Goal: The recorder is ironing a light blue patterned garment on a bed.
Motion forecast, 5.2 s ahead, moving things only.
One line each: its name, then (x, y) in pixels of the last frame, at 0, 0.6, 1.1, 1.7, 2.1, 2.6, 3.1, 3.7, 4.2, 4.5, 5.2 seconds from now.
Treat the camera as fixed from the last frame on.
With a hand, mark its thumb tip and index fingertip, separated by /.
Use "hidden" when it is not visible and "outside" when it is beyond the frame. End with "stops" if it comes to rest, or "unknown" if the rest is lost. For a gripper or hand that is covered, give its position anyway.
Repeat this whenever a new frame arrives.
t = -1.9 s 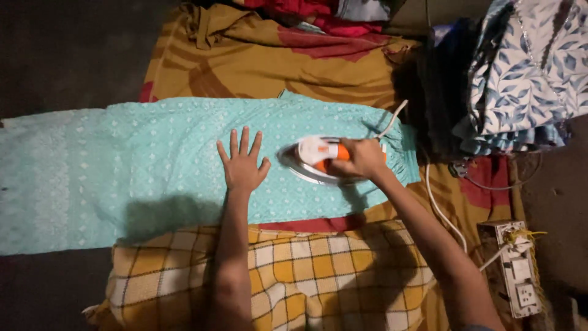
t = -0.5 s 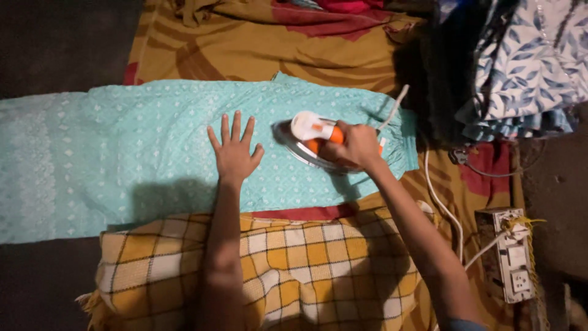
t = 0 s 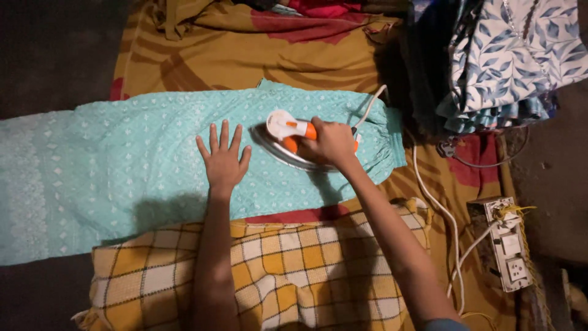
orange and white electric iron: (303, 142) (304, 150) (302, 135) (300, 139) (301, 162) (297, 140) (318, 180) (328, 126) (332, 188) (345, 131) (344, 149)
left hand: (248, 148)/(239, 127) (248, 146)/(239, 126) (246, 150)/(239, 129) (239, 151)/(232, 131) (235, 147)/(218, 123) (233, 149)/(216, 125) (232, 147)/(217, 126) (228, 142)/(211, 120) (230, 148)/(215, 125) (227, 145)/(211, 121) (228, 150)/(212, 128)
right hand: (302, 141)/(314, 130) (306, 146)/(316, 139) (304, 128)/(312, 120) (293, 136)/(307, 128) (308, 164)/(307, 148) (299, 139)/(307, 130) (327, 185)/(330, 173) (332, 122)/(340, 116) (341, 189)/(339, 174) (347, 131)/(350, 123) (349, 146)/(354, 140)

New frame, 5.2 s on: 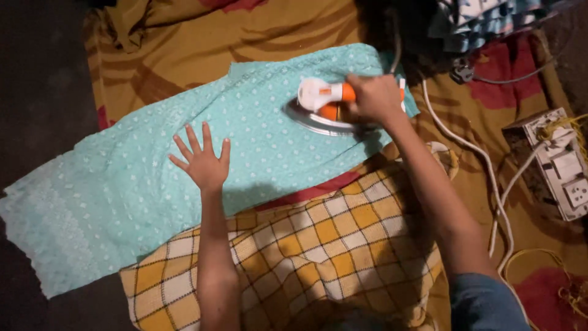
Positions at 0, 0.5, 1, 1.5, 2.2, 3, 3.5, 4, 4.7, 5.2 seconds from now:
orange and white electric iron: (344, 105) (341, 95) (329, 120) (314, 98) (301, 89) (295, 68) (303, 96) (322, 128) (314, 72) (335, 98)
right hand: (348, 100)/(352, 91) (346, 99)/(339, 82) (333, 118)/(333, 106) (320, 94)/(319, 82) (295, 85)/(304, 78) (293, 62)/(305, 61) (304, 93)/(306, 79) (326, 133)/(330, 114) (316, 63)/(323, 54) (337, 88)/(343, 79)

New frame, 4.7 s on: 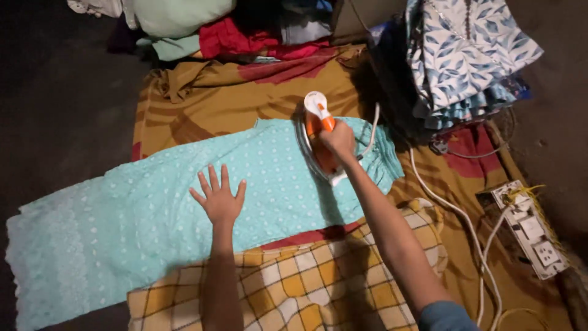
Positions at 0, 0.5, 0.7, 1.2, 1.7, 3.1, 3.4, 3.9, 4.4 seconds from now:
orange and white electric iron: (322, 138) (339, 160) (354, 190) (356, 145) (361, 160) (351, 143) (347, 145) (349, 152) (352, 162)
left hand: (244, 182)/(224, 165) (244, 182)/(223, 164) (245, 184)/(224, 166) (243, 181)/(221, 164) (243, 183)/(223, 164) (309, 170)/(302, 148) (348, 173)/(327, 143) (336, 152)/(314, 138) (340, 171)/(311, 144)
right hand: (325, 131)/(330, 126) (340, 152)/(345, 146) (359, 191)/(362, 177) (358, 136)/(362, 128) (364, 155)/(369, 144) (357, 141)/(365, 129) (355, 139)/(362, 127) (359, 150)/(368, 136) (370, 155)/(384, 139)

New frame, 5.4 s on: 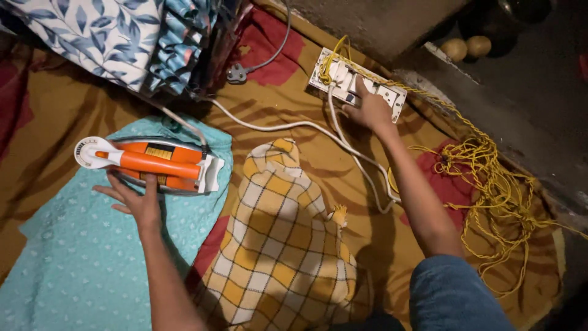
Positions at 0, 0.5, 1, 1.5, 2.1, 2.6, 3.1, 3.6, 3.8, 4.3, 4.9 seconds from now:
orange and white electric iron: (158, 166) (158, 166) (158, 166) (158, 166) (158, 166) (158, 166) (154, 163) (142, 156) (150, 167) (134, 174) (137, 236)
left hand: (152, 175)/(104, 174) (152, 175)/(97, 178) (151, 176)/(88, 185) (149, 176)/(86, 183) (146, 172)/(89, 175) (154, 171)/(93, 176) (118, 164)/(87, 172) (148, 208)/(105, 199) (143, 209)/(101, 198) (101, 280)/(56, 285) (83, 309)/(48, 313)
right hand: (345, 110)/(360, 74) (342, 120)/(355, 84) (355, 116)/(366, 82) (340, 99)/(340, 89) (328, 68)/(335, 54) (163, 159)/(169, 139) (142, 171)/(147, 144) (122, 158)/(132, 139) (133, 168)/(137, 150) (126, 179)/(124, 159) (124, 253)/(124, 231)

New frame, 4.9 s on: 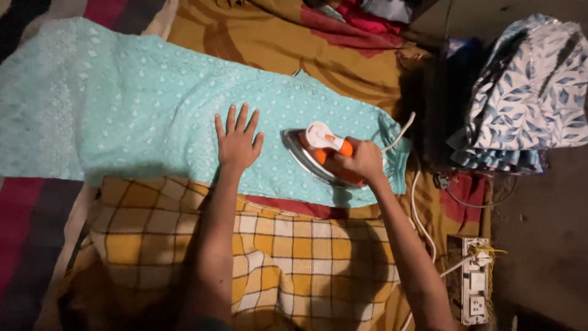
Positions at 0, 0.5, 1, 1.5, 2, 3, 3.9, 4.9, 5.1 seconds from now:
orange and white electric iron: (329, 156) (328, 124) (322, 175) (319, 116) (315, 158) (313, 145) (311, 139) (323, 174) (320, 170)
left hand: (261, 135)/(256, 113) (264, 135)/(256, 112) (262, 137)/(254, 113) (253, 135)/(248, 114) (249, 128)/(244, 110) (257, 133)/(248, 111) (264, 166)/(251, 138) (266, 172)/(253, 143) (268, 170)/(255, 141)
right hand: (332, 157)/(342, 150) (339, 121)/(344, 113) (337, 179)/(340, 164) (327, 112)/(337, 105) (320, 158)/(321, 147) (317, 147)/(329, 140) (305, 126)/(324, 127) (318, 164)/(333, 166) (319, 159)/(334, 161)

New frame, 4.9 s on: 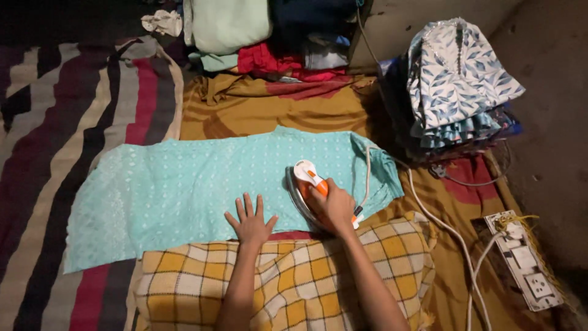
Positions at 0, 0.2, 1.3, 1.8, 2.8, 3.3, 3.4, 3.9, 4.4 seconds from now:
orange and white electric iron: (320, 196) (316, 193) (306, 209) (315, 189) (320, 181) (316, 177) (316, 176) (319, 191) (325, 193)
left hand: (276, 214)/(258, 194) (277, 211)/(260, 192) (307, 208)/(302, 182) (275, 224)/(258, 201) (283, 223)/(267, 201) (277, 219)/(260, 197) (277, 220)/(261, 198) (278, 217)/(260, 195) (282, 230)/(263, 201)
right hand: (309, 187)/(323, 185) (309, 183)/(323, 182) (292, 202)/(302, 192) (308, 180)/(320, 176) (314, 173)/(327, 169) (310, 169)/(322, 165) (310, 169)/(322, 165) (313, 184)/(328, 179) (317, 180)/(332, 176)

